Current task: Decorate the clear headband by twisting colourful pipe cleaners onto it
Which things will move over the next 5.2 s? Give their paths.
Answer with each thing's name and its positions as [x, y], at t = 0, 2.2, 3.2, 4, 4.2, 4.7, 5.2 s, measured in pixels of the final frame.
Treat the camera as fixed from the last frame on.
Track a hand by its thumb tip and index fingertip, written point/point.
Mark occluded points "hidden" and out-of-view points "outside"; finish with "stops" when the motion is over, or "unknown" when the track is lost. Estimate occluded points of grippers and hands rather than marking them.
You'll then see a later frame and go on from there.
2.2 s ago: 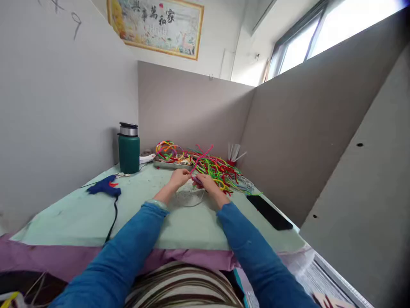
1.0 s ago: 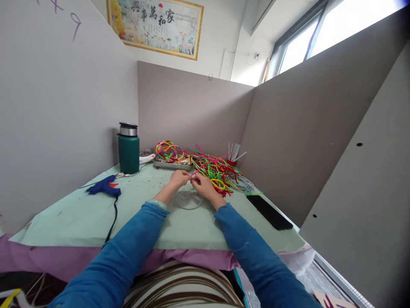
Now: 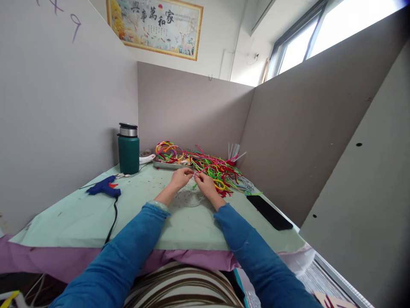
clear headband: [190, 192] [192, 183] [193, 184] [196, 184] stops
pink pipe cleaner: [194, 175] [194, 174] [193, 194] [191, 167] [190, 156] [193, 166] [191, 157]

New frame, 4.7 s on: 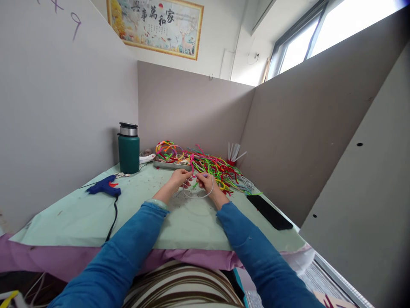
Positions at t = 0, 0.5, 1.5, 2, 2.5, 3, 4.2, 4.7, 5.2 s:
clear headband: [197, 187] [199, 184] [196, 183] [195, 182] [195, 183] [194, 184] [192, 182] [194, 188] [193, 169]
pink pipe cleaner: [193, 165] [191, 156] [194, 174] [192, 174] [191, 176] [194, 174] [192, 174] [199, 178] [191, 170]
left hand: [195, 172]/[191, 176] [193, 177]/[195, 175] [194, 174]/[195, 177] [190, 172]/[191, 174] [190, 174]/[192, 173] [190, 174]/[190, 172] [188, 177]/[187, 181] [200, 181]/[197, 187] [195, 167]/[194, 167]
right hand: [197, 174]/[198, 178] [198, 173]/[200, 178] [195, 174]/[194, 176] [193, 176]/[194, 181] [194, 175]/[194, 179] [192, 177]/[191, 177] [199, 173]/[201, 180] [207, 168]/[209, 176] [201, 172]/[205, 181]

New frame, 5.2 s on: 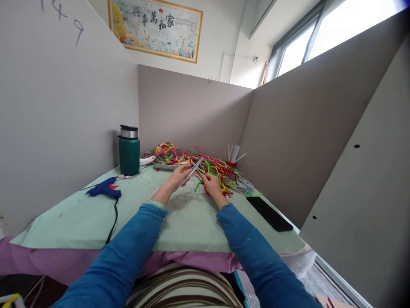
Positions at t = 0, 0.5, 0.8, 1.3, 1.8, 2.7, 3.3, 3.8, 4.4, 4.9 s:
clear headband: [193, 171] [194, 177] [193, 180] [193, 182] [194, 185] [198, 188] [188, 178] [186, 179] [191, 182] [192, 189]
pink pipe cleaner: [191, 172] [191, 175] [190, 177] [190, 177] [190, 178] [194, 175] [190, 173] [190, 174] [200, 177] [205, 189]
left hand: [195, 169]/[194, 169] [194, 171]/[191, 176] [192, 173]/[190, 177] [193, 174]/[189, 179] [188, 174]/[187, 178] [193, 178]/[195, 177] [188, 171]/[186, 178] [184, 167]/[183, 174] [193, 176]/[192, 183] [198, 185]/[193, 188]
right hand: [201, 174]/[205, 183] [192, 180]/[190, 181] [189, 183]/[188, 187] [191, 182]/[190, 186] [190, 183]/[188, 182] [196, 175]/[194, 177] [192, 180]/[193, 182] [198, 174]/[191, 182] [196, 177]/[196, 179] [193, 179]/[194, 181]

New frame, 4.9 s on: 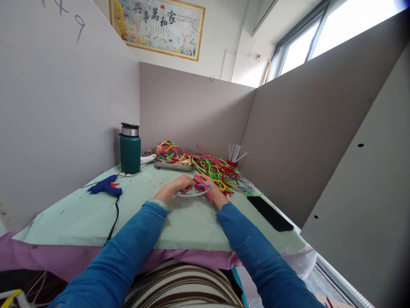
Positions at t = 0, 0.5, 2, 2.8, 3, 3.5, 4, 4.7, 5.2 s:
pink pipe cleaner: [206, 187] [202, 183] [193, 174] [193, 174] [193, 174] [195, 163] [191, 171] stops
left hand: [199, 184]/[194, 187] [202, 178]/[195, 184] [191, 171]/[192, 176] [190, 174]/[192, 175] [193, 176]/[193, 178] [196, 175]/[195, 181] [194, 177]/[193, 179] stops

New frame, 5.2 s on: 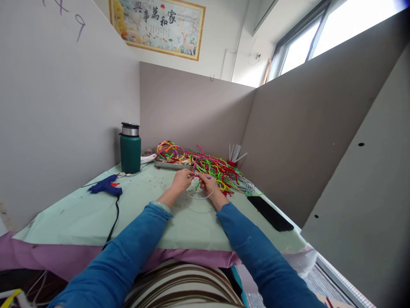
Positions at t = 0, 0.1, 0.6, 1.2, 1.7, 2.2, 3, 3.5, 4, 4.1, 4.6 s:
clear headband: [200, 187] [200, 187] [199, 188] [199, 189] [201, 188] [200, 188] [197, 184] stops
pink pipe cleaner: [194, 169] [195, 169] [196, 178] [196, 178] [198, 177] [196, 178] stops
left hand: [193, 177]/[195, 176] [194, 177]/[195, 178] [197, 175]/[193, 179] [198, 178]/[192, 180] [196, 178]/[195, 178] [195, 179]/[194, 186] stops
right hand: [199, 174]/[201, 178] [199, 174]/[201, 178] [198, 174]/[200, 179] [199, 174]/[200, 179] [200, 173]/[202, 178] [197, 175]/[200, 180] [196, 176]/[198, 181] [196, 175]/[198, 181] [198, 173]/[196, 180] [200, 172]/[196, 177] [200, 172]/[197, 171]

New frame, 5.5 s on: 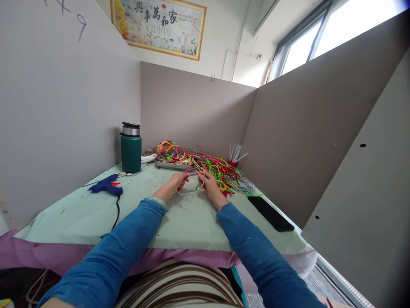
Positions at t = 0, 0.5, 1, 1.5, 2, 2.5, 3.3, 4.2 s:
clear headband: [191, 182] [193, 190] [194, 195] [195, 197] [198, 193] [196, 190] [199, 190] [196, 187]
pink pipe cleaner: [188, 172] [196, 180] [197, 182] [200, 182] [200, 177] [196, 175] stops
left hand: [187, 175]/[188, 179] [196, 182]/[191, 185] [201, 181]/[194, 187] [202, 179]/[195, 181] [200, 175]/[197, 177] [196, 173]/[192, 177] [198, 176]/[193, 180] [195, 174]/[190, 178]

